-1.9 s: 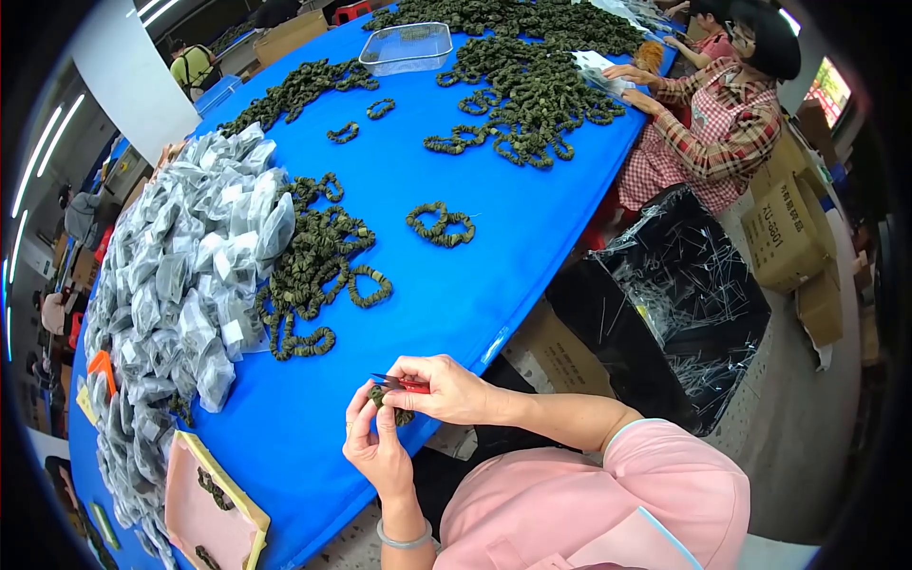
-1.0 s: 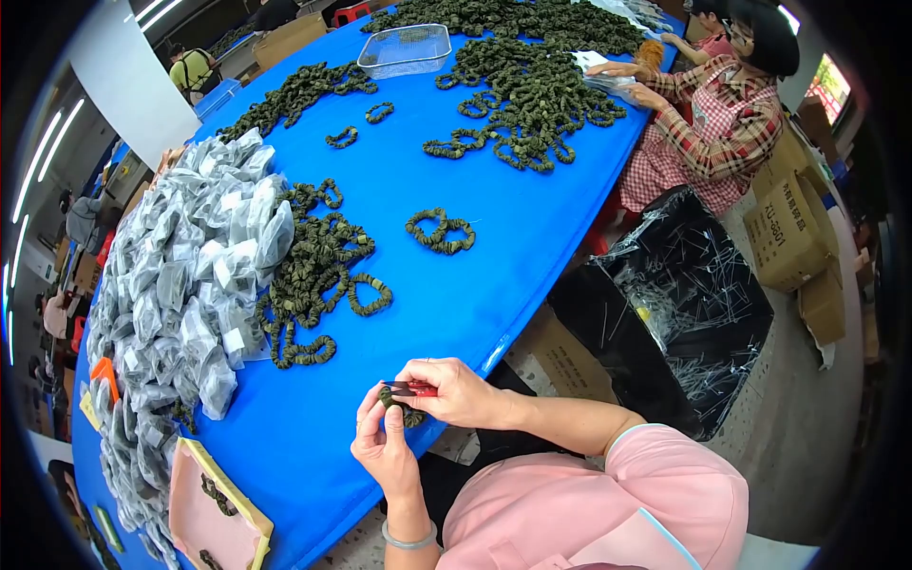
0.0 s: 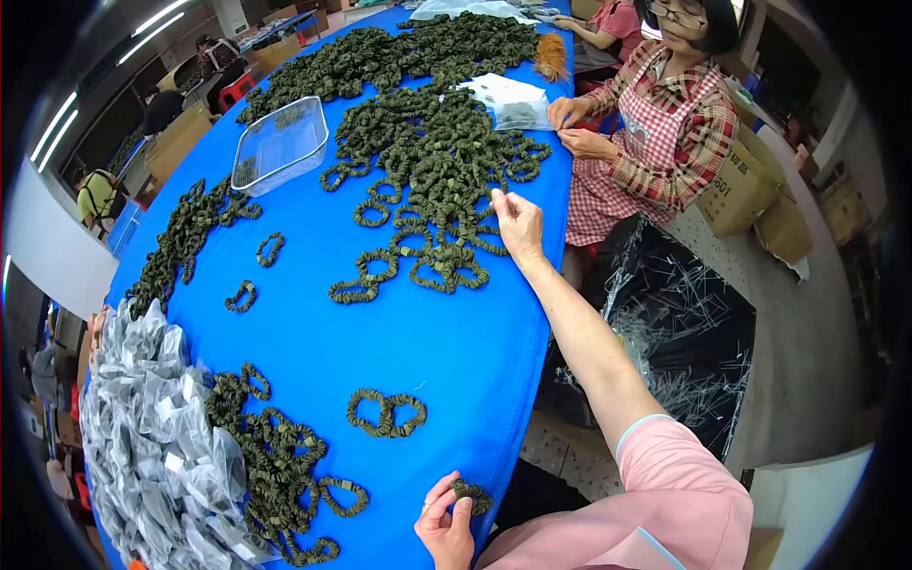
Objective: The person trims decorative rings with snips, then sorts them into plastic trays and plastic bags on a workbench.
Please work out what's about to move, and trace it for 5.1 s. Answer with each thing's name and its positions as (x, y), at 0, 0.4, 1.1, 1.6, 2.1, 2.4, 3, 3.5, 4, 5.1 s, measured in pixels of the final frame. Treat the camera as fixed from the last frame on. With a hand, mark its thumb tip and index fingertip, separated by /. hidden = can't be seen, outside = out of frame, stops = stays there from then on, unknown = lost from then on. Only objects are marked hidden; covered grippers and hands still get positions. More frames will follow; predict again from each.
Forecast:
red-handled thread snips: (504, 197) (524, 200) (524, 211) (516, 189) (547, 250) (543, 254) (548, 244) (474, 493) (468, 528) (487, 512)
olive green scrunched ring: (472, 497) (469, 503) (471, 504) (470, 504) (471, 502) (469, 504) (468, 503) (451, 532) (459, 545) (475, 540)
left hand: (470, 500)/(466, 489) (465, 504)/(463, 494) (467, 508)/(463, 498) (470, 506)/(464, 499) (470, 505)/(465, 496) (468, 505)/(463, 496) (463, 504)/(458, 494) (434, 532)/(433, 515) (446, 545)/(443, 530) (450, 546)/(442, 533)
right hand: (500, 196)/(500, 197) (513, 190)/(506, 204) (512, 203)/(504, 219) (505, 197)/(505, 219) (542, 201)/(525, 209) (552, 205)/(537, 208) (536, 226)/(516, 234) (464, 501)/(452, 477) (467, 533)/(449, 527) (471, 540)/(462, 530)

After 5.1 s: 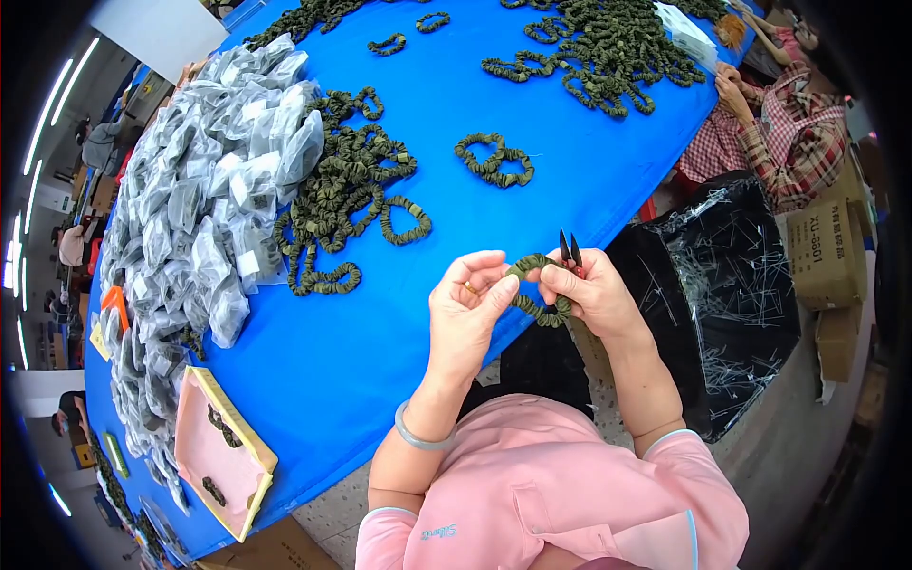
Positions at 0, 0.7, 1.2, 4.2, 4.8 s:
red-handled thread snips: (571, 256) (550, 271) (533, 279) (530, 271) (562, 228)
olive green scrunched ring: (540, 289) (523, 291) (521, 293) (509, 288) (514, 294)
right hand: (539, 283)/(531, 273) (538, 281)/(537, 253) (535, 295)/(530, 269) (507, 279)/(506, 269) (535, 228)/(533, 218)

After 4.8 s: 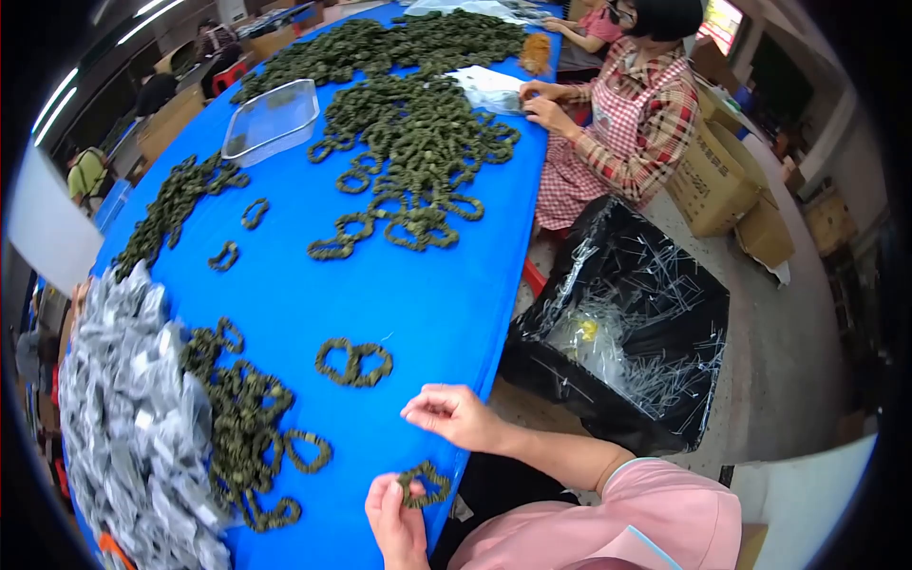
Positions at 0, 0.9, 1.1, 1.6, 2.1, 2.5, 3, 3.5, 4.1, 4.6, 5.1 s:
red-handled thread snips: (435, 410) (439, 426) (437, 427) (437, 426) (436, 427) (435, 422) (426, 201) (373, 208) (345, 238) (371, 328) (423, 465)
olive green scrunched ring: (423, 484) (433, 471) (432, 469) (429, 473) (426, 472) (423, 472) (422, 488) (422, 489) (422, 491) (403, 484) (422, 508)
left hand: (395, 486)/(400, 479) (419, 507)/(420, 499) (419, 504)/(420, 496) (418, 504)/(419, 496) (415, 502)/(416, 494) (417, 489)/(419, 480) (412, 489)/(411, 476) (413, 487)/(412, 475) (406, 485)/(406, 472) (388, 487)/(384, 473) (384, 493)/(382, 477)
right hand: (410, 424)/(405, 416) (418, 432)/(411, 421) (418, 432)/(411, 423) (415, 433)/(409, 422) (417, 436)/(407, 423) (419, 433)/(406, 420) (421, 205)/(425, 190) (367, 219)/(369, 212) (343, 241)/(346, 234) (356, 417)/(353, 409) (413, 495)/(399, 483)

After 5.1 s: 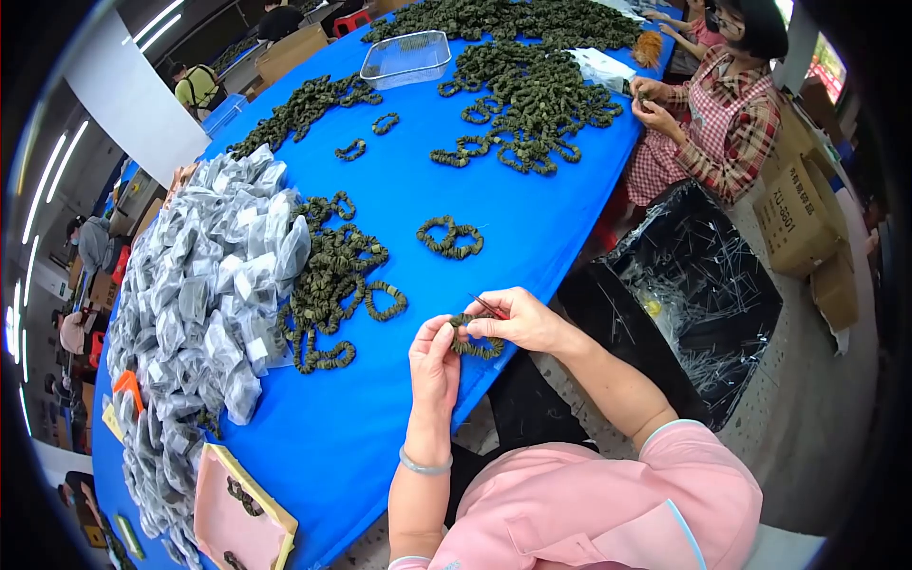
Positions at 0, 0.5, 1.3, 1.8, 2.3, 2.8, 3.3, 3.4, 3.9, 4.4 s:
red-handled thread snips: (489, 309) (507, 279) (439, 230) (452, 351) (450, 347) (465, 357) (463, 361) (470, 323) (481, 278) (445, 345)
olive green scrunched ring: (477, 336) (487, 310) (512, 180) hidden hidden hidden hidden hidden hidden hidden
olive green scrunched ring: (436, 235) (436, 235) (422, 247) (440, 397) (427, 387) (435, 385) (432, 388) (436, 359) (473, 189) hidden
olive green scrunched ring: (385, 301) (385, 301) (385, 301) (385, 301) (385, 301) (385, 301) (385, 301) (385, 301) (399, 313) (408, 381)
left hand: (446, 331)/(448, 318) (450, 325)/(453, 312) (439, 331)/(432, 315) (413, 402)/(413, 382) (409, 390)/(417, 377) (447, 401)/(440, 390) (452, 403)/(441, 387) (440, 391)/(423, 374) (400, 326)/(397, 314) (389, 397)/(401, 379)
right hand: (472, 333)/(462, 324) (492, 294)/(485, 291) (430, 239)/(443, 238) (440, 377)/(443, 377) (438, 374)/(437, 371) (445, 370)/(425, 369) (450, 374)/(427, 371) (457, 336)/(437, 327) (462, 293)/(457, 279) (423, 361)/(424, 371)

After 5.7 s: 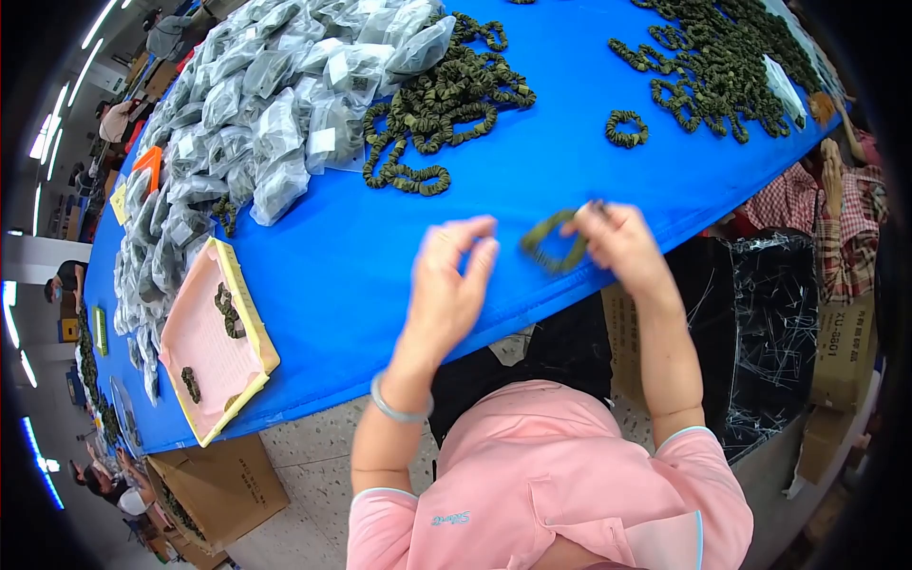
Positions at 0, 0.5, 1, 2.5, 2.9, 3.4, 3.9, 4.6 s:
red-handled thread snips: (598, 211) (610, 202) (574, 228) (540, 250) (539, 253) (586, 244) (567, 253) (560, 267)
olive green scrunched ring: (554, 242) (617, 97) stops
olive green scrunched ring: (419, 180) (469, 189) (502, 228) (496, 253) (498, 252) (517, 248) (540, 276) (529, 282)
left hand: (494, 248)/(495, 234) (472, 213)/(471, 198) (498, 250)/(504, 229) (509, 271)/(502, 250) (507, 268)/(504, 250) (520, 280)/(517, 262) (521, 285)/(528, 265) (510, 275)/(521, 262)
right hand: (580, 209)/(568, 229) (584, 206)/(576, 190) (545, 234)/(531, 229) (544, 259)/(541, 239) (540, 267)/(540, 243) (547, 263)/(556, 202) (544, 269)/(545, 265) (560, 281)/(556, 250)

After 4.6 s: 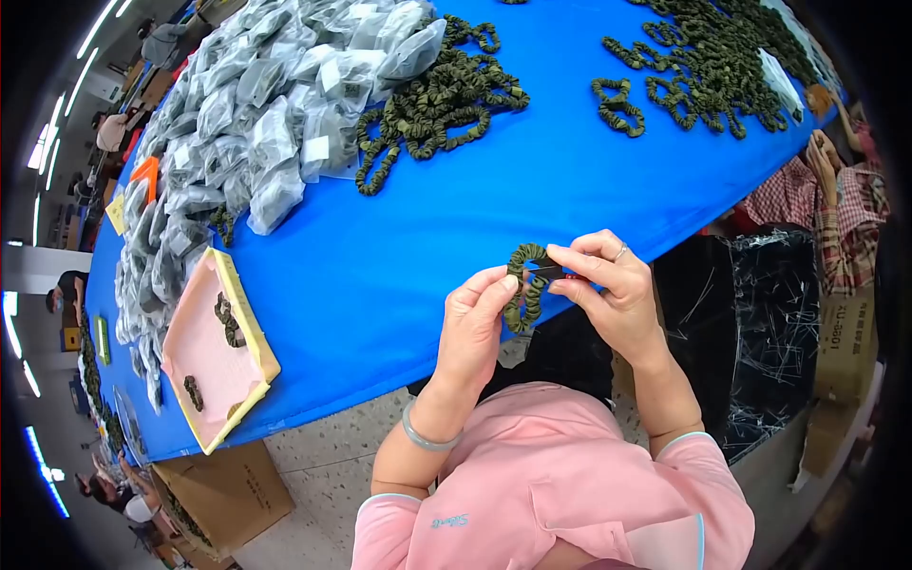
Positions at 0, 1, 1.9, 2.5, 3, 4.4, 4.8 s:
red-handled thread snips: (556, 272) (590, 262) (553, 276) (683, 115) hidden hidden hidden
olive green scrunched ring: (524, 288) (550, 284) (516, 271) (653, 102) (618, 32) hidden hidden
left hand: (505, 281)/(517, 268) (534, 300)/(534, 290) (519, 289)/(522, 284) (502, 186)/(501, 166) (501, 25)/(481, 3) (378, 37)/(364, 46) (431, 41)/(411, 29)
right hand: (556, 286)/(551, 256) (552, 286)/(545, 267) (559, 292)/(554, 262) (666, 118)/(666, 116) (615, 45)/(610, 45) (418, 18)/(399, 24) outside

